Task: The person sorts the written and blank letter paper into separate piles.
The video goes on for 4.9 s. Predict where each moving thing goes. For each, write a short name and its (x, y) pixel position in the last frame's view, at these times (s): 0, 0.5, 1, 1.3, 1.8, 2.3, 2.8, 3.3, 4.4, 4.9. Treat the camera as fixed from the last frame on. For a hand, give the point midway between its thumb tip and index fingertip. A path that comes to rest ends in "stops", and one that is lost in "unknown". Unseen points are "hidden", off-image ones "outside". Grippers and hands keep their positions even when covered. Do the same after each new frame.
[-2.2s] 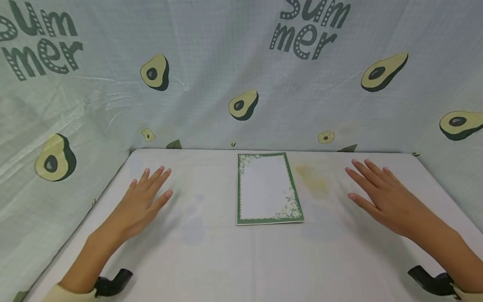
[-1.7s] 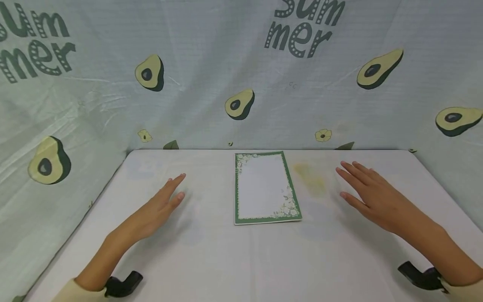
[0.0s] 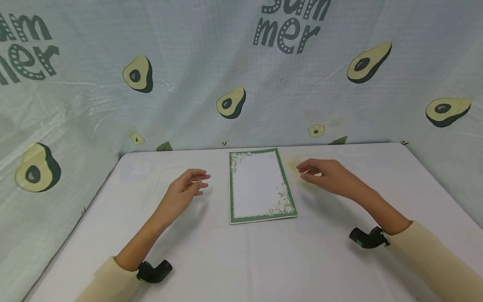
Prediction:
green-bordered floral letter paper: (260, 185) (260, 185) (260, 185) (260, 185) (260, 185) (260, 185) (260, 184) (259, 184) (261, 179) (264, 170)
left hand: (202, 178) (209, 180) (218, 178) (222, 179) (226, 177) (227, 177) (227, 174) (228, 174) (230, 169) (233, 162)
right hand: (297, 174) (289, 173) (285, 171) (282, 171) (282, 171) (281, 172) (281, 171) (278, 168) (280, 163) (285, 157)

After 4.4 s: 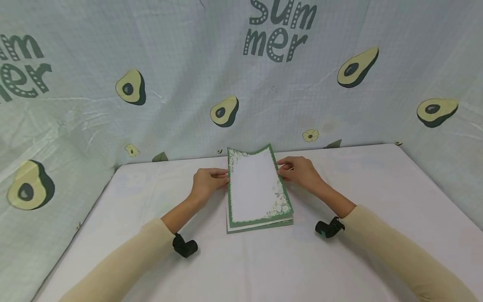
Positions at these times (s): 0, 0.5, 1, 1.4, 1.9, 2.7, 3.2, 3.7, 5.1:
green-bordered floral letter paper: (256, 185) (258, 177) (261, 169) (260, 167) (264, 167) (276, 166) (284, 167) (299, 170) (321, 174)
left hand: (225, 176) (228, 169) (228, 163) (227, 162) (230, 161) (241, 161) (250, 162) (264, 163) (288, 165)
right hand: (275, 169) (279, 162) (284, 157) (284, 156) (288, 156) (300, 156) (309, 157) (322, 159) (341, 161)

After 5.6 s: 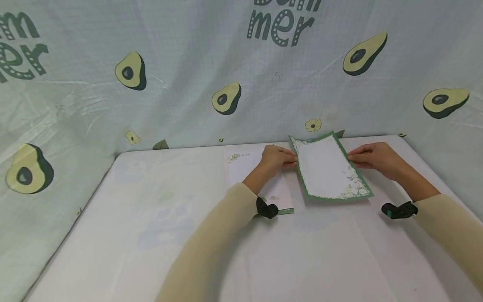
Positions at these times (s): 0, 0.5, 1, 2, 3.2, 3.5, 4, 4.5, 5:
left hand: (293, 156) (290, 160) (289, 160) (263, 157) (211, 178) (214, 176) (221, 173) stops
right hand: (344, 158) (345, 164) (345, 163) (332, 155) (281, 169) (278, 168) (277, 170) stops

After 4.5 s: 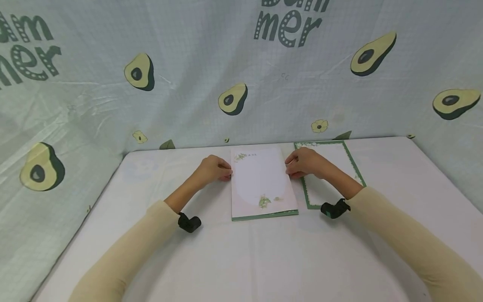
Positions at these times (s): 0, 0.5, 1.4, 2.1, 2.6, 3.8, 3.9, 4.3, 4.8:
pale pink letter paper with writing: (261, 180) (258, 179) (256, 177) (258, 178) (258, 178) (242, 178) (239, 177) (230, 179) (216, 181)
left hand: (228, 172) (228, 170) (229, 165) (231, 168) (229, 169) (211, 167) (209, 167) (199, 169) (187, 170)
right hand: (282, 168) (280, 168) (278, 166) (280, 164) (280, 166) (267, 167) (265, 167) (255, 167) (242, 167)

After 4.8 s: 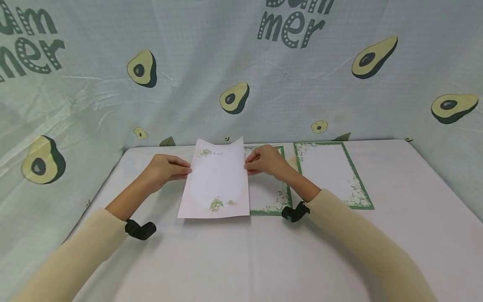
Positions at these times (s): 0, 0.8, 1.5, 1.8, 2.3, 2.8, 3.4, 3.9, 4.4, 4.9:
pale pink letter paper with writing: (217, 179) (208, 170) (195, 178) stops
left hand: (188, 168) (178, 163) (168, 166) (165, 169) (167, 172) (168, 173) (167, 173) (194, 172) (217, 176) (228, 172)
right hand: (242, 166) (231, 160) (220, 167) (216, 167) (218, 171) (222, 168) (225, 161) (262, 155) (288, 164) (283, 164)

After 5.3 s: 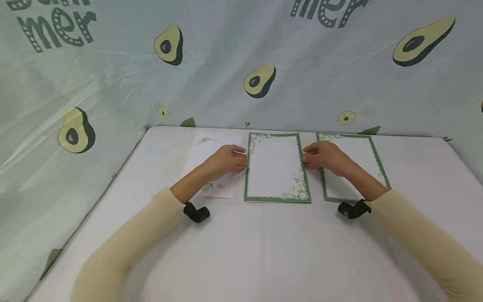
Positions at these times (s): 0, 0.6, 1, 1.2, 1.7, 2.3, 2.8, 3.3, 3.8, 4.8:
green-bordered floral letter paper: (276, 166) (276, 167) (279, 168) (279, 168) (275, 167) (276, 166) (277, 171) (277, 170) (278, 168) (287, 164)
left hand: (244, 156) (246, 155) (247, 153) (248, 153) (247, 151) (247, 155) (246, 159) (246, 159) (246, 155) (256, 150)
right hand: (300, 155) (300, 156) (299, 154) (298, 153) (296, 153) (297, 156) (300, 162) (299, 160) (301, 159) (313, 155)

